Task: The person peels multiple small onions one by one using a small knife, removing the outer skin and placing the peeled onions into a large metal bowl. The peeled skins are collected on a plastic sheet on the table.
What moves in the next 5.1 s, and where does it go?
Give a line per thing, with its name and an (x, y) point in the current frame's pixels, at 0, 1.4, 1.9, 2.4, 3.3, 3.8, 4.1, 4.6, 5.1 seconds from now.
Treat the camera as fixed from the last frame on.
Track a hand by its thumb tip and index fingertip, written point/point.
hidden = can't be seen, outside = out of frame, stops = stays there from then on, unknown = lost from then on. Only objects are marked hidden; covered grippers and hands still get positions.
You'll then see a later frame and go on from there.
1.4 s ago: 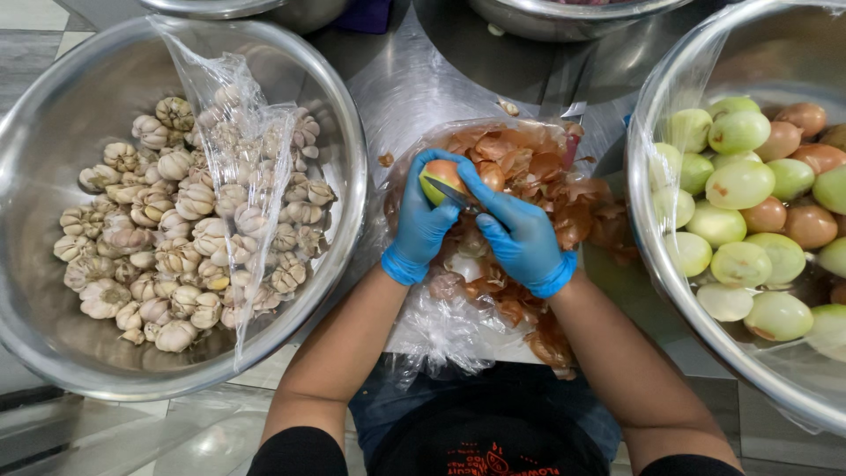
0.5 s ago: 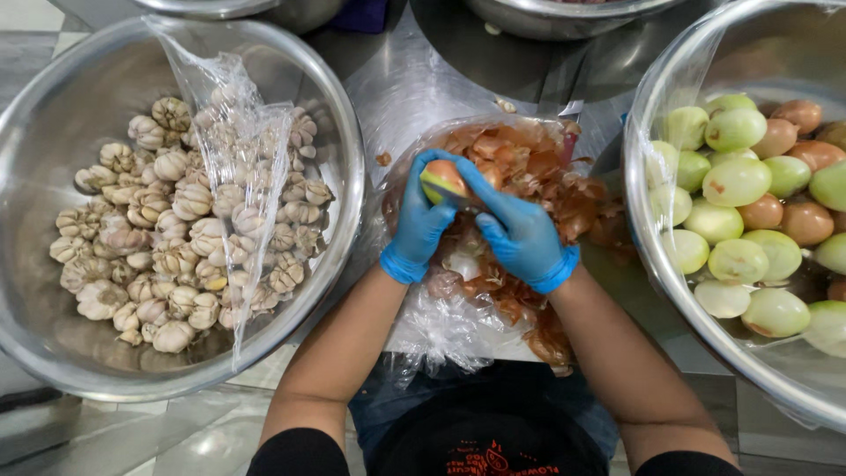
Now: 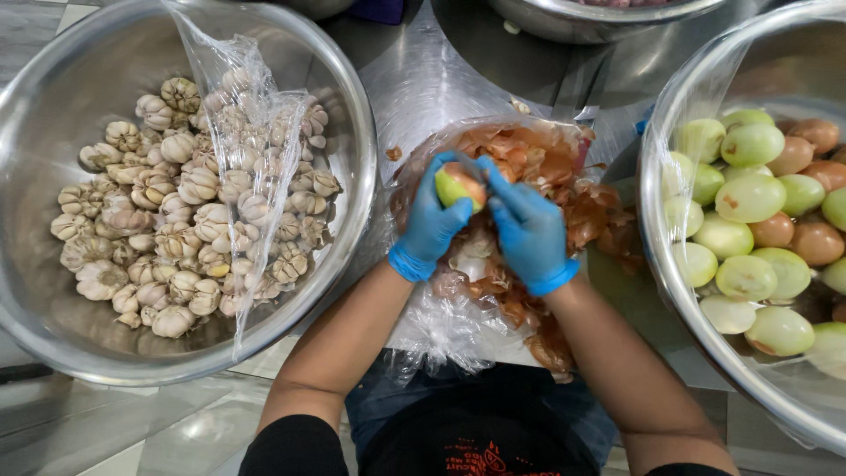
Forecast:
small paring knife: (484, 184) (497, 198) (498, 204) (559, 179) (489, 192) (505, 174) (518, 171) (558, 169) (485, 195)
left hand: (470, 198)/(466, 157) (473, 201)/(471, 165) (484, 205)/(470, 166) (475, 214)/(473, 171) (483, 211)/(481, 166) (472, 210)/(479, 162) (457, 207)/(479, 165) (467, 184)/(474, 148) (482, 188)/(484, 151)
right hand: (490, 203)/(486, 168) (507, 190)/(508, 153) (494, 208)/(502, 201) (548, 172)/(549, 167) (489, 204)/(486, 163) (508, 186)/(506, 151) (524, 181)/(515, 151) (538, 173)/(576, 123) (493, 205)/(504, 153)

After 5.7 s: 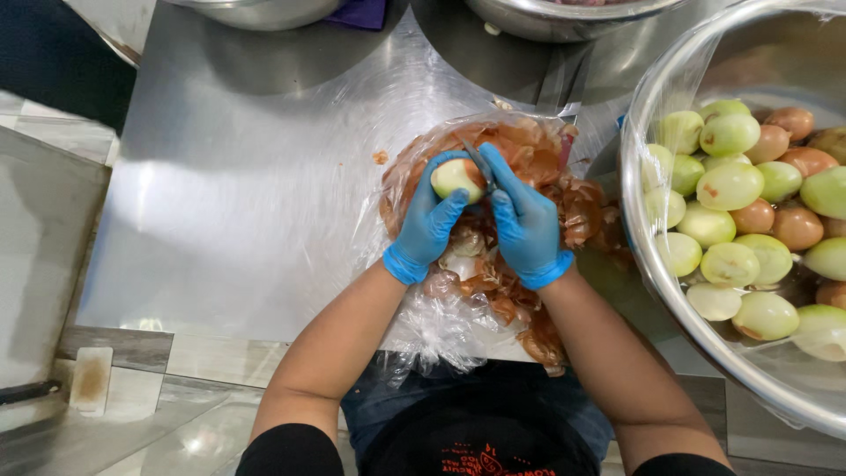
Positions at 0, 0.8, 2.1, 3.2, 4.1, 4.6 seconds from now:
small partly peeled onion: (457, 181) (449, 174) (462, 180) (451, 174) (453, 175) (437, 183)
small paring knife: (486, 175) (465, 183) (493, 165) (505, 165) (469, 192) (450, 186)
left hand: (466, 192)/(463, 158) (465, 188)/(458, 152) (473, 194)/(465, 157) (457, 190)/(453, 143) (472, 196)/(450, 142) (453, 200)/(436, 150)
right hand: (490, 190)/(492, 148) (478, 205)/(477, 166) (503, 180)/(506, 144) (512, 182)/(551, 121) (478, 204)/(475, 159) (463, 205)/(459, 167)

